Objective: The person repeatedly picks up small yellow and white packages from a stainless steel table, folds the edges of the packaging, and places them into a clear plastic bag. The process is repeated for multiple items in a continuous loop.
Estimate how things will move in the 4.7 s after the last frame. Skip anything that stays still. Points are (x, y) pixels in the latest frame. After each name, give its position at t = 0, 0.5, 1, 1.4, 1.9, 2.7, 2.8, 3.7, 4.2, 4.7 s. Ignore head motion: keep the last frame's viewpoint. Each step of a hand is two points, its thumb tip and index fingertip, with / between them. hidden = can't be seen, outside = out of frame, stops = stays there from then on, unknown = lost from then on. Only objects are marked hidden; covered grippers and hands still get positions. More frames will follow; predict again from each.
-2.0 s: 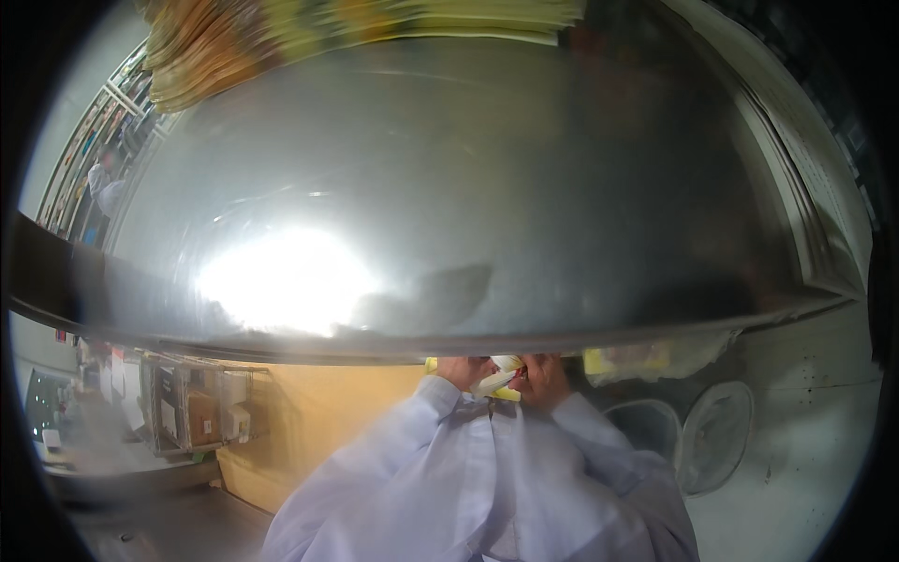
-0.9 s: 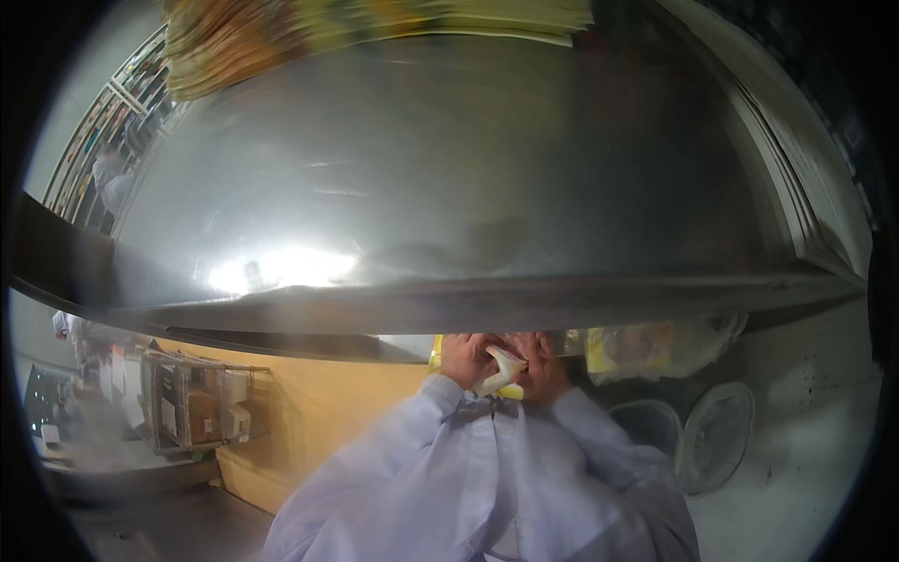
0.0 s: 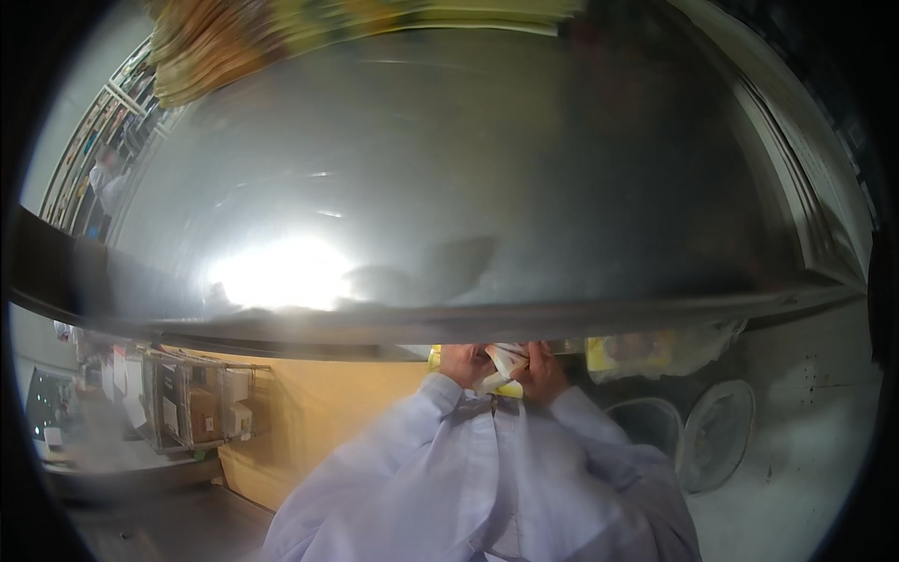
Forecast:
right hand: (507, 375)/(525, 333) (528, 348)/(536, 332) (520, 362)/(533, 321) (522, 359)/(532, 329) (520, 358)/(531, 339) (524, 360)/(533, 339) (517, 367)/(523, 344) (520, 369)/(533, 322) (532, 351)/(543, 327) (520, 363)/(529, 337)

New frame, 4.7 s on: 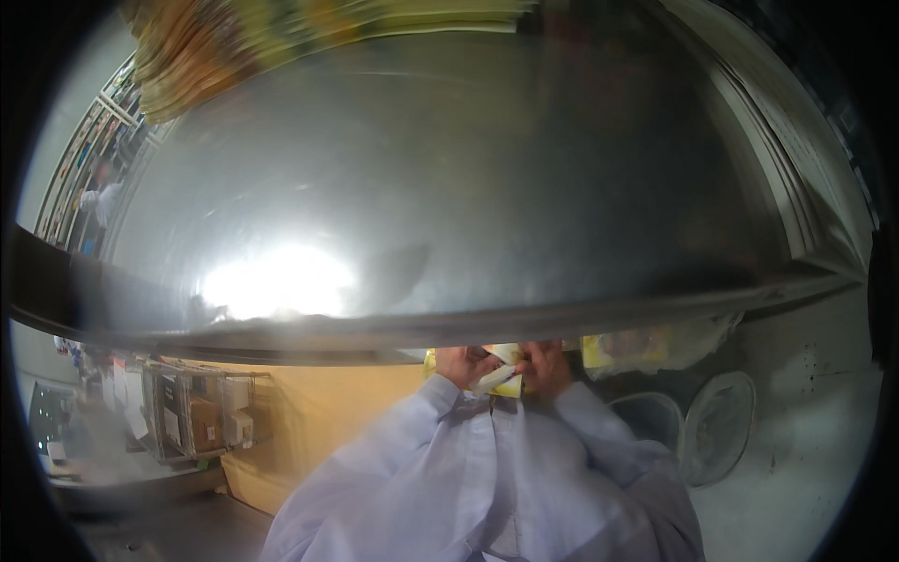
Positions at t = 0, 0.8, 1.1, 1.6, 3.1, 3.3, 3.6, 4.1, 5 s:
stack of yellow printed packaging pouches: (485, 365) (481, 361) (476, 359) (477, 360) (482, 375) (484, 375) (482, 376) (489, 384) (501, 396)
right hand: (515, 360)/(523, 334) (527, 334)/(523, 328) (526, 335)/(522, 328) (521, 339)/(522, 336) (519, 348)/(535, 332) (522, 346)/(535, 332) (506, 362)/(519, 341) (504, 375)/(526, 323) (520, 374)/(532, 350)

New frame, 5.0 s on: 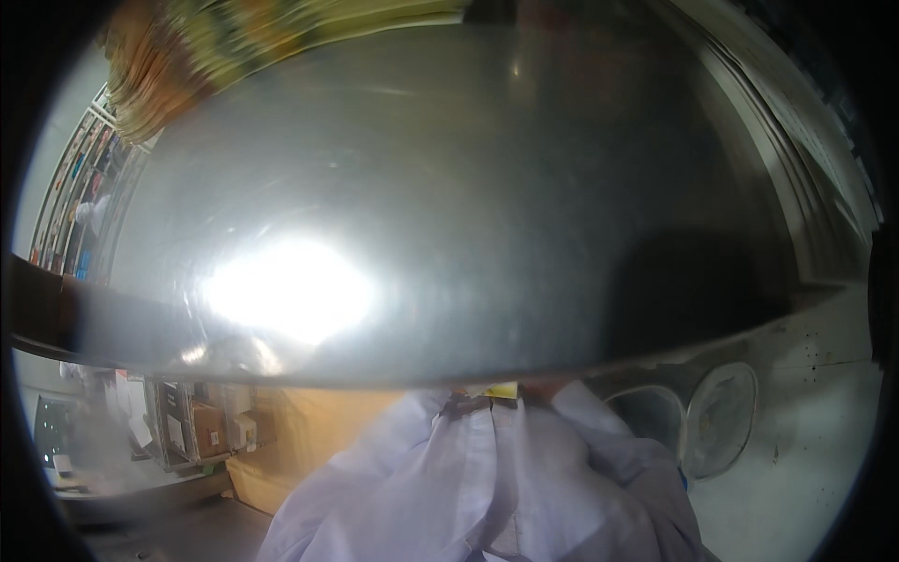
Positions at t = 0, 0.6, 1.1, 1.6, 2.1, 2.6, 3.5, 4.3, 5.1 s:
stack of yellow printed packaging pouches: (492, 389) (490, 382) (479, 383) (472, 371) (471, 365) (472, 361) (478, 354) (479, 354) (476, 344)
right hand: (510, 366)/(521, 342) (519, 363)/(531, 333) (502, 371)/(514, 334) (503, 357)/(513, 327) (498, 363)/(510, 324) (506, 359)/(521, 314) (507, 367)/(519, 312) (512, 357)/(517, 313) (508, 307)/(512, 293)

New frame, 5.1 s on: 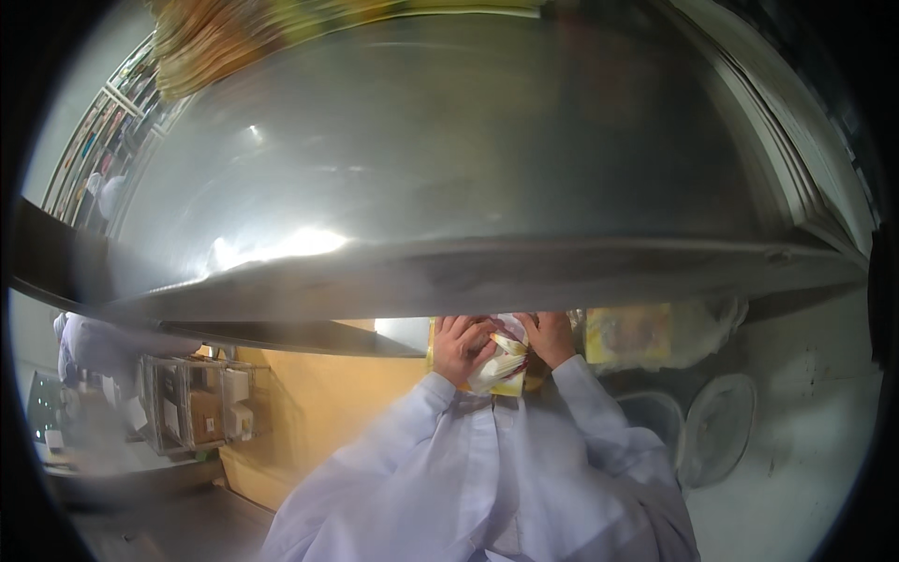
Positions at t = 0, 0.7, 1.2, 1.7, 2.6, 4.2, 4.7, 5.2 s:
stack of yellow printed packaging pouches: (483, 350) (474, 333) stops
left hand: (492, 343)/(492, 327) (488, 335)/(482, 319) (481, 325)/(473, 312) (479, 320)/(474, 319) (481, 317)/(477, 315) (498, 343)/(489, 336) (498, 331)/(477, 295) (496, 334)/(477, 321)
right hand: (517, 315)/(522, 302) (518, 289)/(523, 289) (645, 232)/(648, 228) (641, 220)/(640, 218) (545, 191)/(539, 193) (517, 322)/(519, 307) (511, 346)/(522, 297) (519, 341)/(537, 295)

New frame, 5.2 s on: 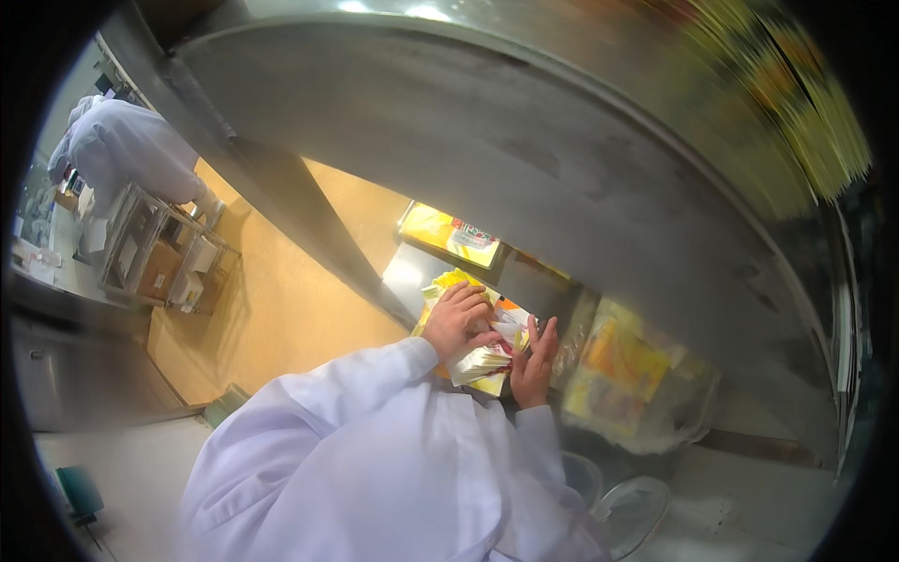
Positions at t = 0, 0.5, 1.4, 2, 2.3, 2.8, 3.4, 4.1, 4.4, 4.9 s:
left hand: (496, 338)/(486, 317) (496, 345)/(491, 322) (495, 346)/(491, 323) (498, 346)/(496, 320) (497, 345)/(497, 322) (496, 344)/(497, 322) (497, 343)/(496, 326) (495, 345)/(496, 328) (493, 343)/(498, 318) (446, 315)/(435, 305)
right hand: (513, 354)/(545, 324) (507, 364)/(539, 325) (507, 368)/(540, 330) (508, 371)/(534, 329) (508, 366)/(540, 328) (517, 365)/(544, 329) (502, 377)/(534, 334) (511, 377)/(538, 338) (511, 371)/(546, 339) (515, 363)/(551, 327)

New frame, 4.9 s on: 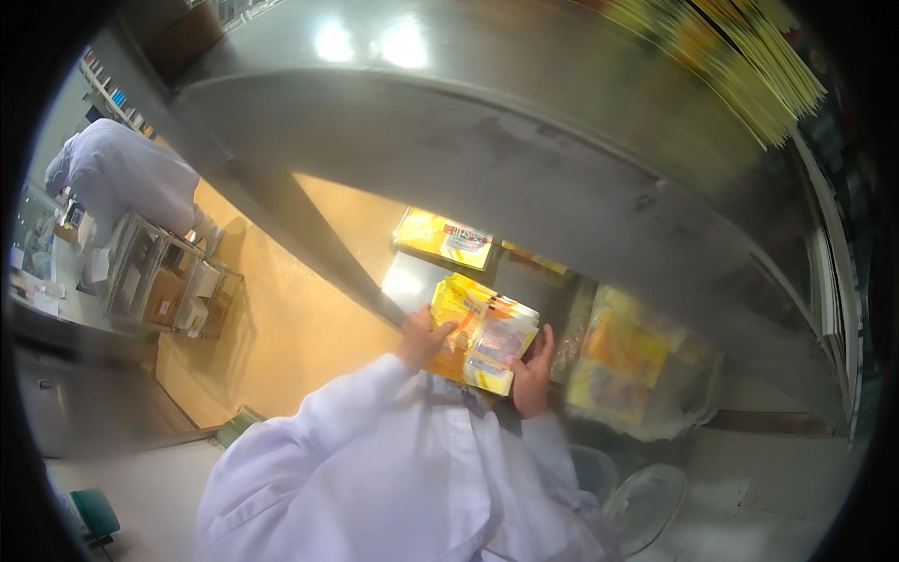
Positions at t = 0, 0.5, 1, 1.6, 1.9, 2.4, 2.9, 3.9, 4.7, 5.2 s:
stack of yellow printed packaging pouches: (478, 334) (493, 319) (507, 296) (436, 235) (445, 241) (444, 244) (447, 253) stops
left hand: (445, 321)/(434, 312) (447, 313)/(449, 287) (454, 305)/(454, 280) (411, 235)/(381, 223) (414, 223)/(395, 221) (425, 255)/(390, 234) (426, 286)/(398, 255) (436, 305)/(429, 283) (429, 316)/(422, 295) (444, 321)/(442, 302)
right hand: (515, 361)/(548, 323) (524, 335)/(551, 308) (524, 328)/(534, 318) (473, 234)/(492, 229) (481, 252)/(502, 244) (699, 383)/(702, 376) (681, 338)/(689, 333) (688, 359)/(698, 353) (686, 363)/(687, 356) (692, 353)/(706, 355)

